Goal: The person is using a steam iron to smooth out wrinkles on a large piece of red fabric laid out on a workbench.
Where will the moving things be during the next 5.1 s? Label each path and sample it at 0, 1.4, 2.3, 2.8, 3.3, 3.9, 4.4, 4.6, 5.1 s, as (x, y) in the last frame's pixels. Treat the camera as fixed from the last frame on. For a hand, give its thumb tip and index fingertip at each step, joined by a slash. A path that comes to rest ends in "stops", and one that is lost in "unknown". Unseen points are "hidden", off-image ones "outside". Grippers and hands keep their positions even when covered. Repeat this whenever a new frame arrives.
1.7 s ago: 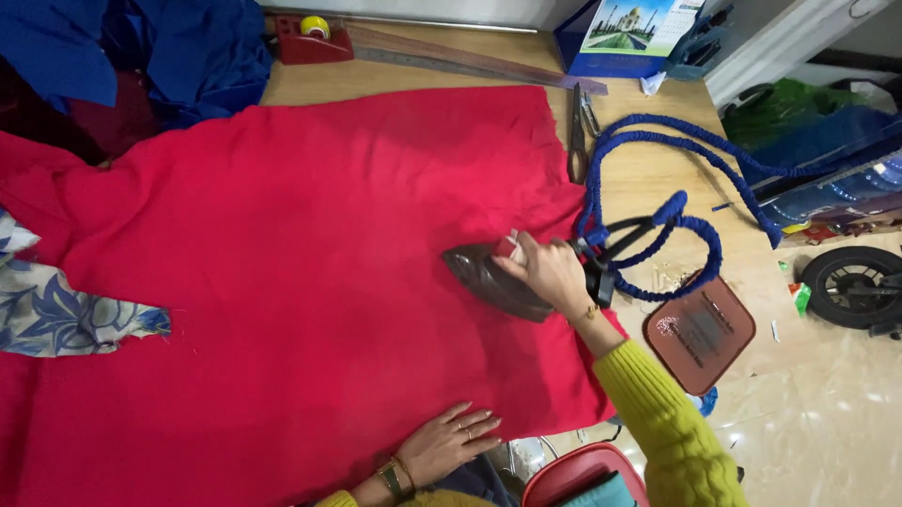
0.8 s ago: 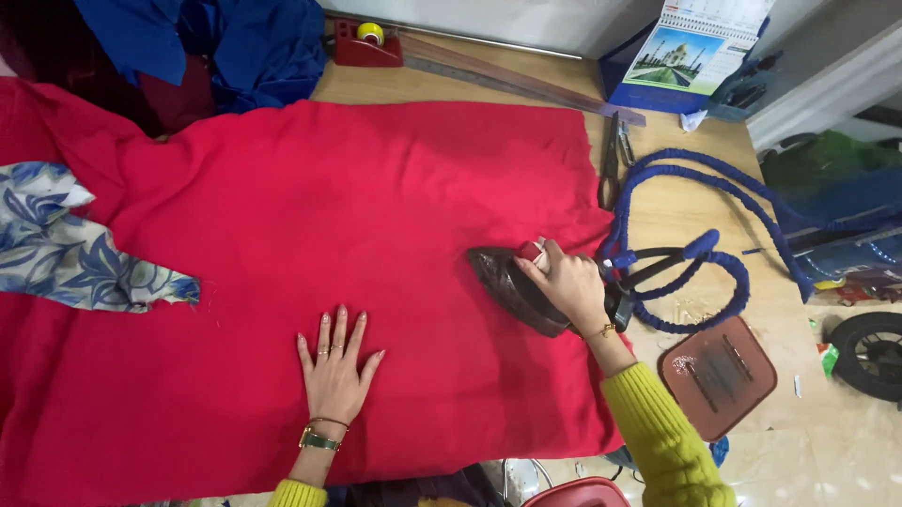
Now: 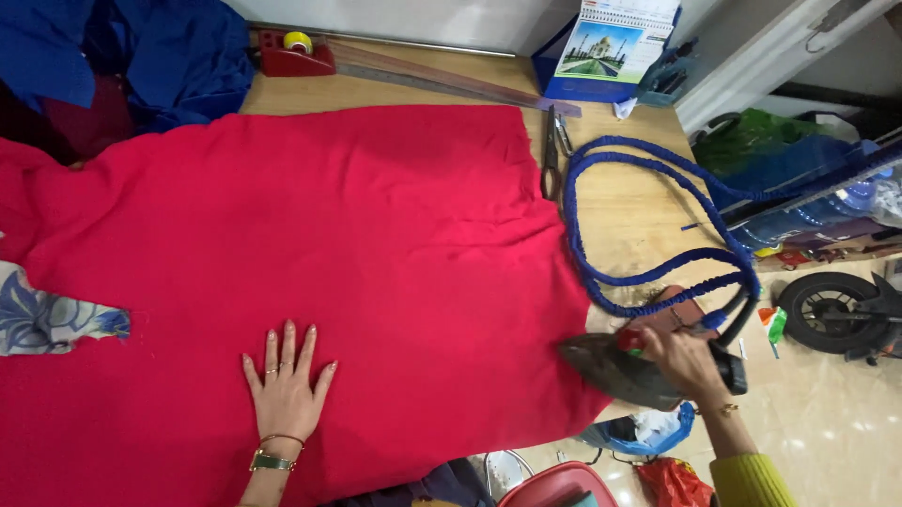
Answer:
steam iron with blue hose: (641, 369) (668, 356) (668, 356) (668, 356) (668, 356) (668, 356) (669, 356) (666, 355) (449, 333)
large red fabric: (289, 303) (294, 297) (293, 308) (248, 315) stops
blue and white floral cloth: (45, 315) (45, 315) outside outside outside stops
right hand: (642, 333)/(636, 329) (566, 379)/(602, 376) (558, 393)/(557, 393) (505, 479)/(511, 484) (520, 411)/(537, 388) (508, 309)/(522, 290) (692, 344)/(708, 335) (688, 344)/(689, 333) (451, 329)/(474, 288)

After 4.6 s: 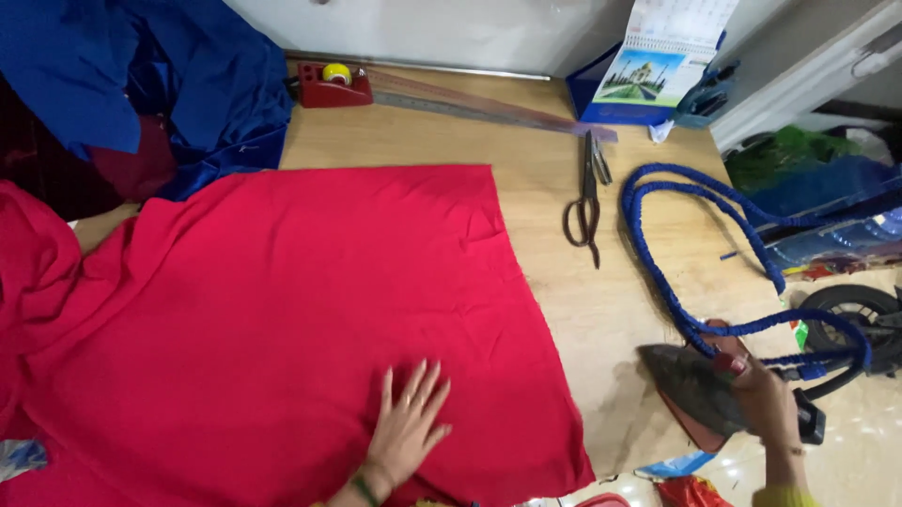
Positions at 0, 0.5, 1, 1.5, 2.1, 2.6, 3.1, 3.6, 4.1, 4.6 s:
steam iron with blue hose: (715, 390) (501, 375) (425, 364) (420, 316) (418, 296) (424, 288) (456, 291) (493, 370) (503, 358) (506, 330)
left hand: (451, 424)/(449, 379) (429, 458)/(426, 434) (428, 463)/(429, 427) (426, 465)/(428, 427) (355, 358)/(332, 322) (337, 351)/(306, 315) (337, 349)/(308, 315) (383, 354)/(358, 313) (450, 249)/(457, 238) (468, 210)/(469, 189)
right hand: (738, 379)/(737, 367) (501, 369)/(523, 326) (407, 364)/(431, 324) (403, 301)/(428, 268) (400, 283)/(426, 249) (408, 276)/(434, 244) (441, 274)/(468, 244) (488, 365)/(517, 333) (498, 339)/(527, 328) (501, 318)/(531, 312)

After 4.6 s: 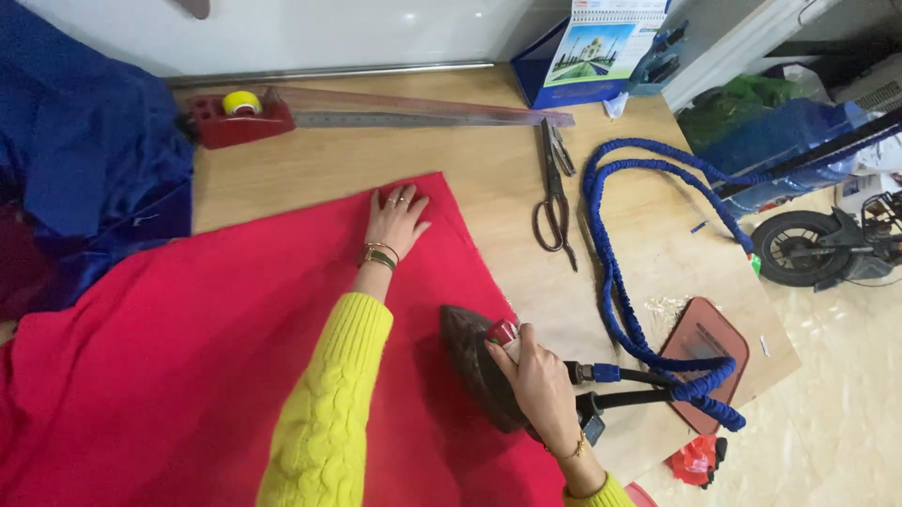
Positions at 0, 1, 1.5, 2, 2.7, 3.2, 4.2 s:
steam iron with blue hose: (498, 366) (464, 261) (466, 228) (486, 253) (494, 432) (506, 389) (508, 346)
left hand: (428, 222)/(425, 198) (406, 257)/(390, 221) (370, 263)/(349, 229) (371, 259)/(350, 225) (384, 309)/(363, 270) (422, 431)/(397, 387) (413, 435)/(386, 393)
right hand: (489, 350)/(519, 336) (452, 219)/(484, 210) (459, 180)/(489, 183) (477, 207)/(504, 207) (484, 427)/(508, 394) (496, 365)/(524, 346) (503, 309)/(534, 305)

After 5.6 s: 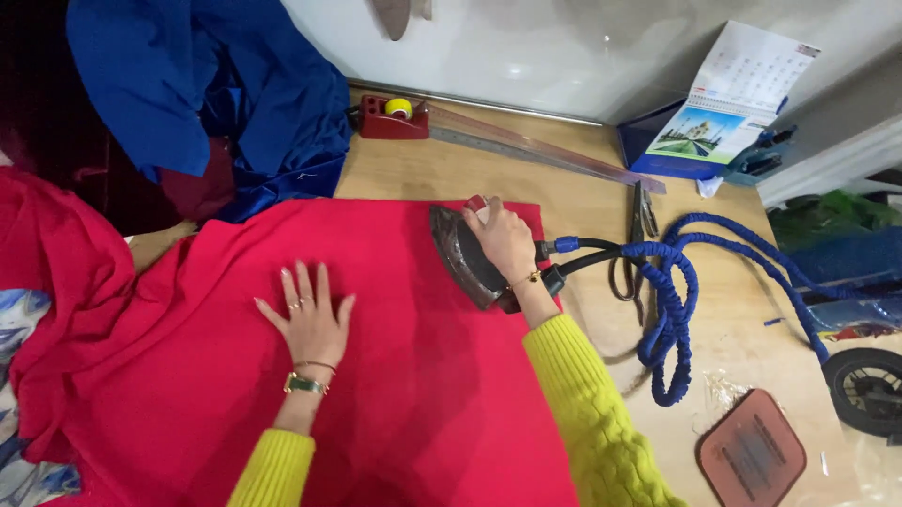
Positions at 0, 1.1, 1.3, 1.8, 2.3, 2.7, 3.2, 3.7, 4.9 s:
steam iron with blue hose: (476, 256) (527, 261) (539, 263) (544, 261) (545, 279) (474, 293) (356, 275) (367, 328) (451, 240)
left hand: (354, 297)/(322, 266) (329, 280)/(300, 255) (330, 280)/(300, 255) (328, 281)/(299, 255) (328, 280)/(299, 254) (321, 278)/(293, 253) (242, 311)/(220, 280) (237, 309)/(217, 278) (234, 308)/(214, 277)
right hand: (463, 211)/(491, 214) (528, 215)/(550, 223) (542, 216)/(563, 226) (549, 210)/(574, 224) (543, 236)/(567, 239) (459, 271)/(474, 248) (318, 253)/(339, 224) (337, 322)/(353, 291) (419, 215)/(440, 197)

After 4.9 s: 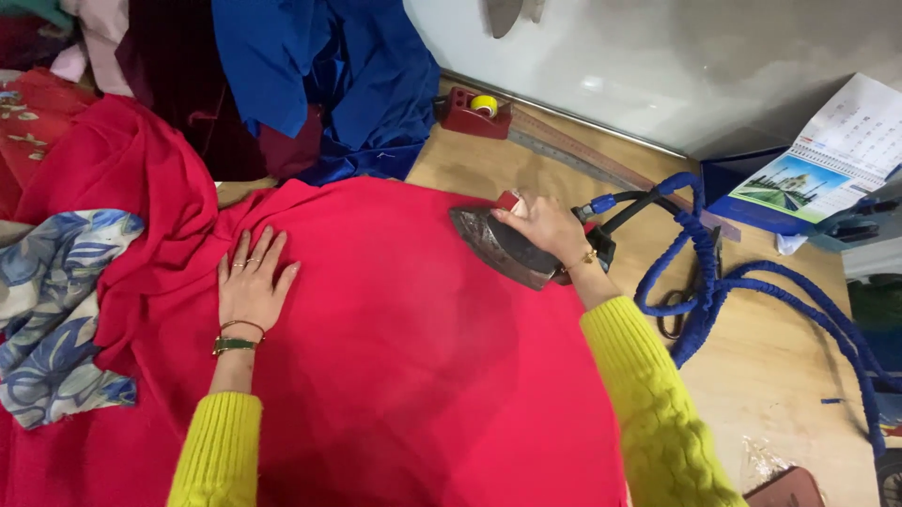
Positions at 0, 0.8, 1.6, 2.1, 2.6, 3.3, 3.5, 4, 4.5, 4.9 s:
steam iron with blue hose: (514, 244) (531, 435) outside (596, 438) (542, 506) (519, 413) (496, 405) (430, 391) (525, 390) (563, 427)
left hand: (296, 266)/(284, 234) (326, 276)/(308, 244) (484, 435)/(488, 390) (420, 443)/(410, 397) (355, 467)/(329, 419) (354, 468)/(328, 419) (342, 459)/(314, 416) (303, 457)/(273, 413) stops
right hand: (489, 213)/(511, 199) (513, 423)/(533, 380) (545, 493)/(579, 465) (575, 395)/(607, 373) (513, 488)/(542, 444) (494, 376)/(528, 347) (470, 363)/(500, 337) (401, 350)/(437, 321) (510, 341)/(539, 331) (552, 380)/(582, 372)

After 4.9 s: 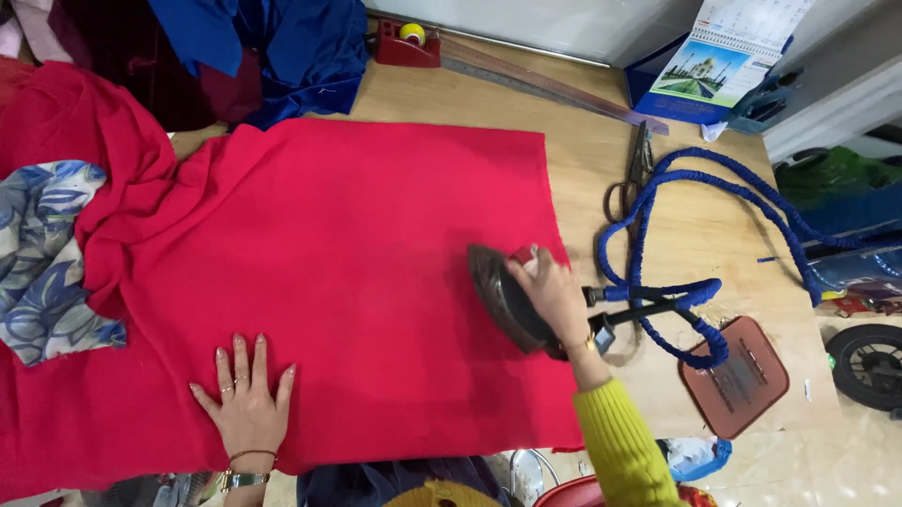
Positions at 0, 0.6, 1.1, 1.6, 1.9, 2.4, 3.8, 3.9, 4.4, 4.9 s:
steam iron with blue hose: (520, 297) (512, 381) (533, 290) (565, 363) (565, 356) (561, 379) (733, 381) (733, 381) hidden hidden
large red fabric: (310, 296) (310, 296) (310, 296) (310, 296) (310, 296) (310, 296) (310, 296) (310, 296) (316, 278) (302, 294)
blue and white floral cloth: (48, 265) (48, 265) (48, 265) (48, 265) (48, 265) (48, 265) (48, 265) (48, 265) (48, 265) outside
left hand: (294, 372)/(259, 338) (361, 353)/(338, 317) (362, 350)/(337, 314) (361, 349)/(335, 313) (361, 350)/(335, 314) (360, 350)/(335, 314) (289, 295)/(271, 266) (242, 255)/(231, 229) (218, 205)/(195, 178) (161, 180)/(143, 160)
right hand: (509, 267)/(536, 260) (487, 398)/(511, 358) (512, 289)/(522, 256) (546, 387)/(552, 337) (543, 376)/(556, 331) (538, 406)/(544, 355) (695, 318)/(700, 290) (634, 258)/(636, 251) (509, 159)/(502, 130) (602, 157)/(600, 144)

